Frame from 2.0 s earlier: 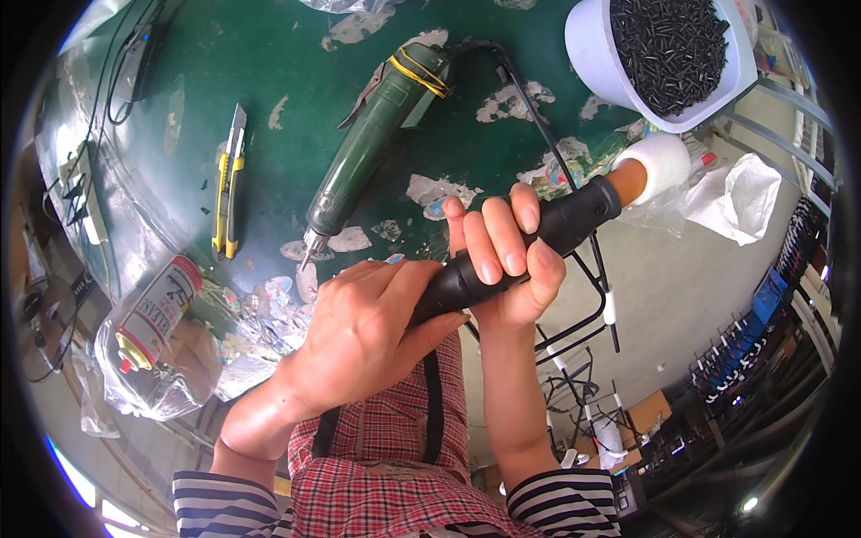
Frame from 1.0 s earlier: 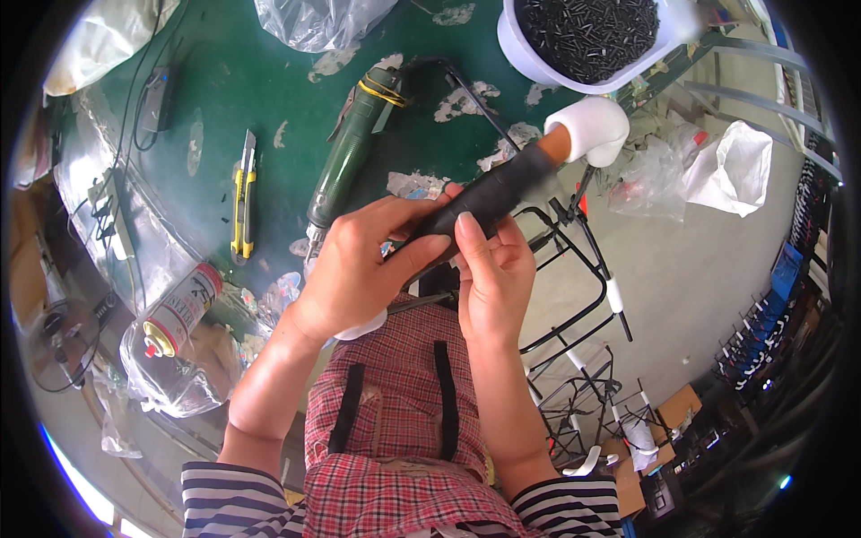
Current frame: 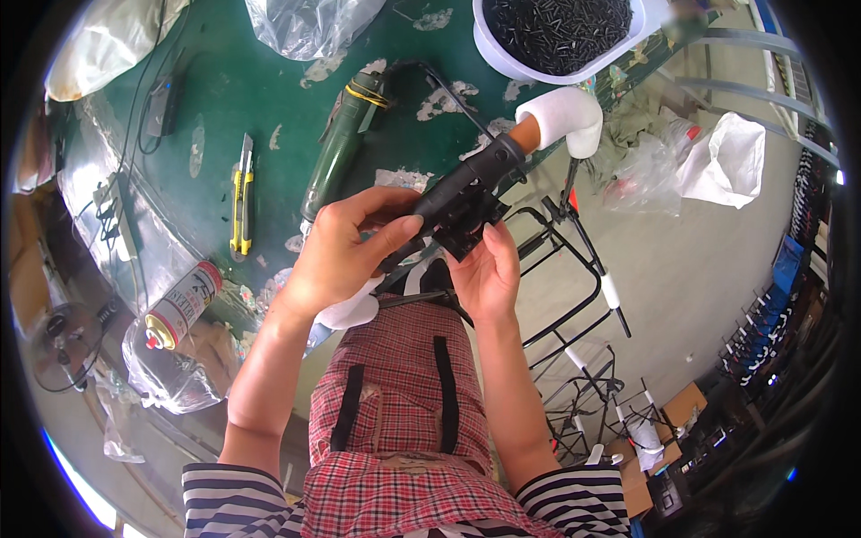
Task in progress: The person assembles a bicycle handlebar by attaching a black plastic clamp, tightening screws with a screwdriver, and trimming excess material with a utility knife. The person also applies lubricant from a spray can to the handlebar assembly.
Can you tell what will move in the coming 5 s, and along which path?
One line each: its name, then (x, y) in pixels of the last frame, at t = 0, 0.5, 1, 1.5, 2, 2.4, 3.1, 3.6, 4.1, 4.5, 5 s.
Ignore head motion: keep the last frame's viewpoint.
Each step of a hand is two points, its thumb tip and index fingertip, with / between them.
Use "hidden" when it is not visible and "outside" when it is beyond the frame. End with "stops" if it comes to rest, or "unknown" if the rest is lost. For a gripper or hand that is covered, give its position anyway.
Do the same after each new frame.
black plastic clamp shell: (470, 223) (462, 198) (464, 165) stops
left hand: (415, 224)/(415, 200) (407, 212)/(404, 197) (399, 216)/(395, 198) (399, 213)/(396, 198) (398, 213)/(396, 198) (396, 211)/(397, 197) (398, 211)/(397, 197) (394, 210)/(392, 187) (266, 299)/(273, 298) (282, 267)/(271, 257) (331, 222)/(300, 200)
right hand: (490, 224)/(471, 189) (477, 184)/(476, 160) (458, 185)/(466, 154) (458, 203)/(457, 205) (469, 206)/(467, 207) (450, 215)/(449, 209) (452, 217)/(449, 212) (461, 220)/(456, 219) (288, 307)/(293, 302) (299, 225)/(283, 213) (309, 262)/(299, 243)

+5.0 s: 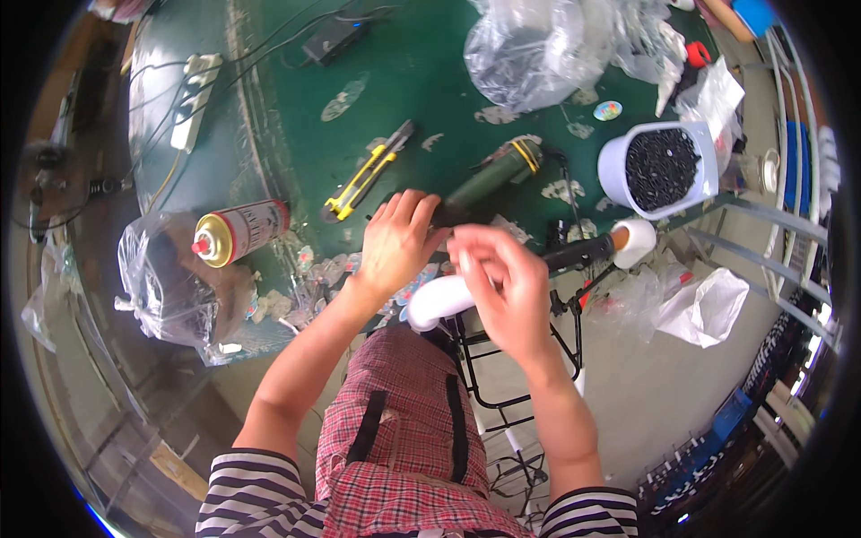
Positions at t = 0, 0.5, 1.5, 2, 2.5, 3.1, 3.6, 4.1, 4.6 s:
yellow and black utility knife: (367, 175) (378, 158) (432, 282) (472, 262) (490, 255) (503, 258) (490, 275) (496, 261) (497, 259)
left hand: (442, 234)/(432, 203) (386, 180)/(372, 149) (464, 301)/(451, 269) (510, 271)/(487, 241) (511, 254)/(512, 239) (548, 262)/(499, 239) (526, 272)/(498, 258) (533, 263)/(501, 243) (539, 264)/(497, 243)
right hand: (459, 257)/(457, 238) (515, 314)/(514, 299) (556, 238)/(550, 234) (549, 235)/(540, 229) (548, 239)/(541, 234) (539, 240)/(539, 232) (548, 239)/(539, 235) stops

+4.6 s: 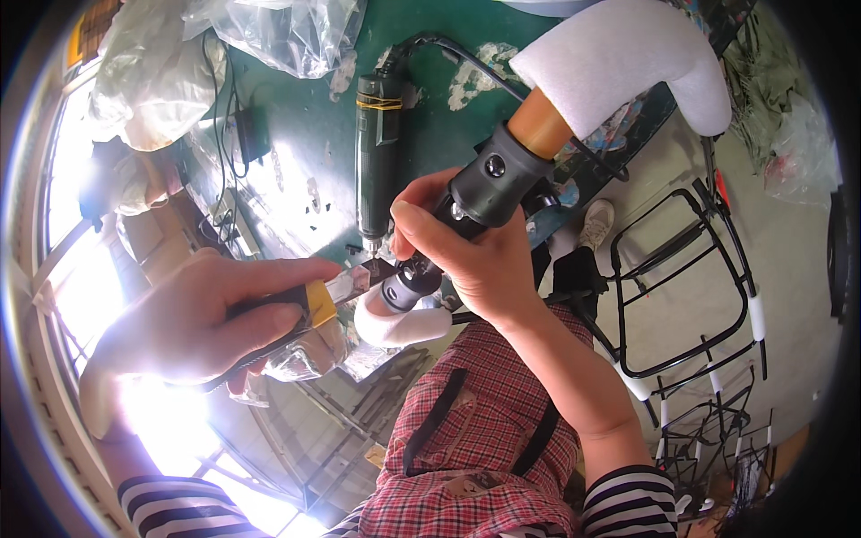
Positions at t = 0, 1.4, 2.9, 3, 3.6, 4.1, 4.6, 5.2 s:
yellow and black utility knife: (280, 316) (286, 311) (259, 346) (259, 346) (271, 354) (271, 355) (272, 370) (272, 373)
left hand: (290, 317)/(316, 277) (307, 311)/(304, 287) (372, 277)/(352, 300) (371, 278)/(351, 301) (364, 283)/(342, 306) (366, 282)/(347, 302) (364, 297)/(346, 326) (369, 290)/(347, 316)

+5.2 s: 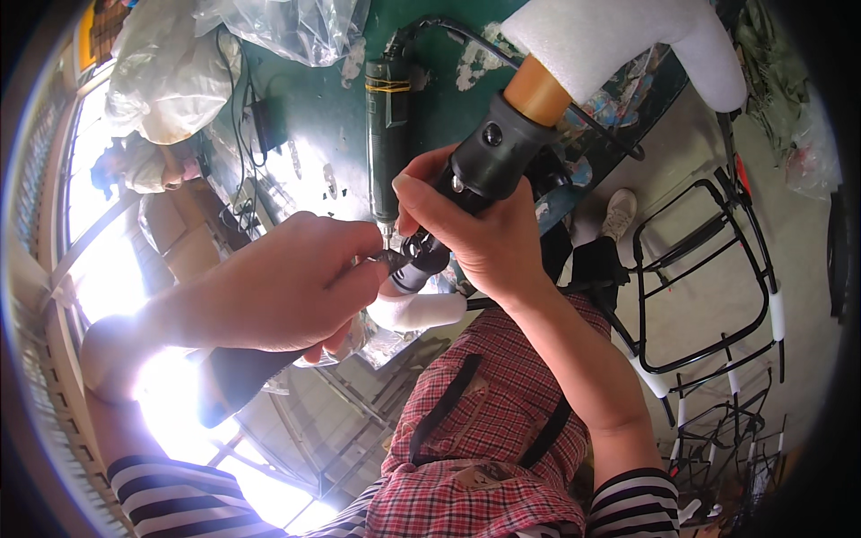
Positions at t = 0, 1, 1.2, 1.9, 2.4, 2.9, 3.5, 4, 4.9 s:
yellow and black utility knife: (276, 347) (271, 347) (270, 343) (272, 342) (270, 337) (270, 338) (271, 338) (266, 330) (267, 332)

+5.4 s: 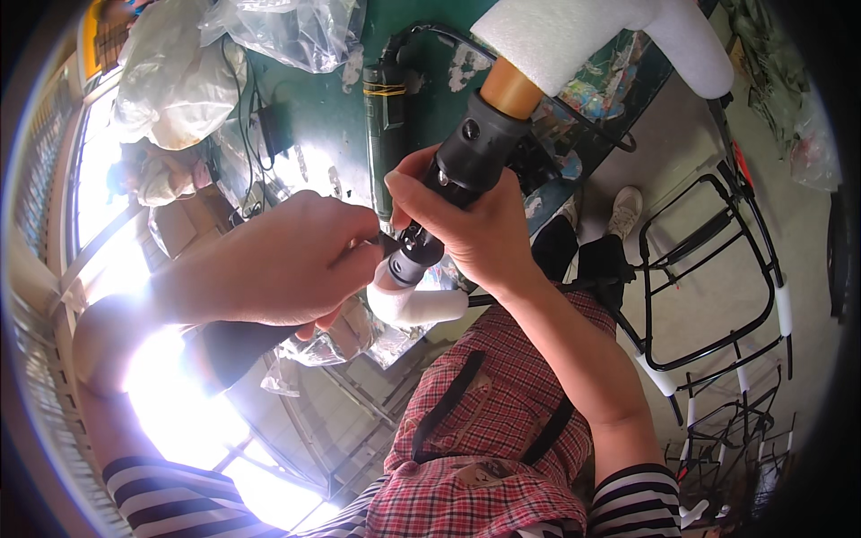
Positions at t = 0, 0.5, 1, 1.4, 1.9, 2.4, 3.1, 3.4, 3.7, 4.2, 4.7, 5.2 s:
black tubular frame with foam-wrapped handlebar: hidden (439, 198) (439, 198) (435, 196) (421, 194) (425, 196) (439, 200) stops
yellow and black utility knife: (269, 323) (267, 318) (273, 363) (330, 364) (358, 359) (358, 366) (336, 263) (292, 286) (278, 292) (279, 312) (280, 293) (277, 300)
left hand: (368, 252)/(349, 277) (365, 254)/(345, 278) (390, 270)/(369, 289) (400, 275)/(377, 304) (409, 270)/(401, 302) (414, 279)/(404, 311) (369, 240)/(345, 247) (374, 237)/(354, 245) (379, 234)/(350, 259) (386, 272)/(355, 299) (374, 232)/(346, 263) (378, 240)/(346, 267)

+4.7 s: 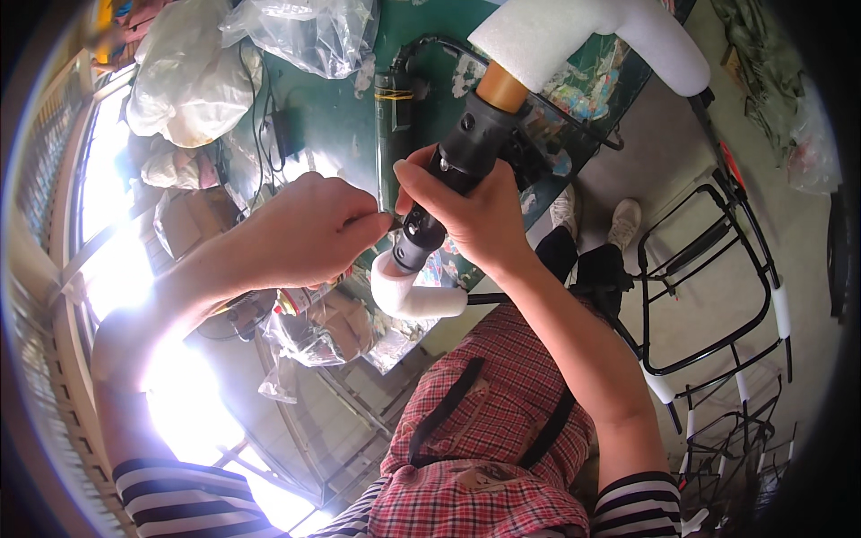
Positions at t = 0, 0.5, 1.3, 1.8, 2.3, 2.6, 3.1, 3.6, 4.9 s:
black tubular frame with foam-wrapped handlebar: (441, 190) (440, 191) (440, 191) (440, 192) (438, 191) (440, 189) (439, 190) (437, 191) (463, 194)
yellow and black utility knife: (289, 276) (287, 282) (287, 284) (287, 302) (290, 284) (290, 294) (290, 288) (290, 292) (380, 237)
left hand: (381, 222)/(353, 251) (385, 229)/(353, 255) (388, 226)/(355, 255) (391, 250)/(359, 288) (383, 229)/(354, 263) (393, 240)/(357, 275) (384, 229)/(351, 268) (388, 236)/(356, 272) (406, 243)/(402, 231)
right hand: (399, 174)/(405, 180) (400, 174)/(402, 178) (399, 176)/(401, 177) (397, 176)/(406, 181) (397, 174)/(403, 181) (398, 173)/(405, 181) (396, 174)/(404, 181) (398, 175)/(404, 181) (433, 176)/(433, 179)

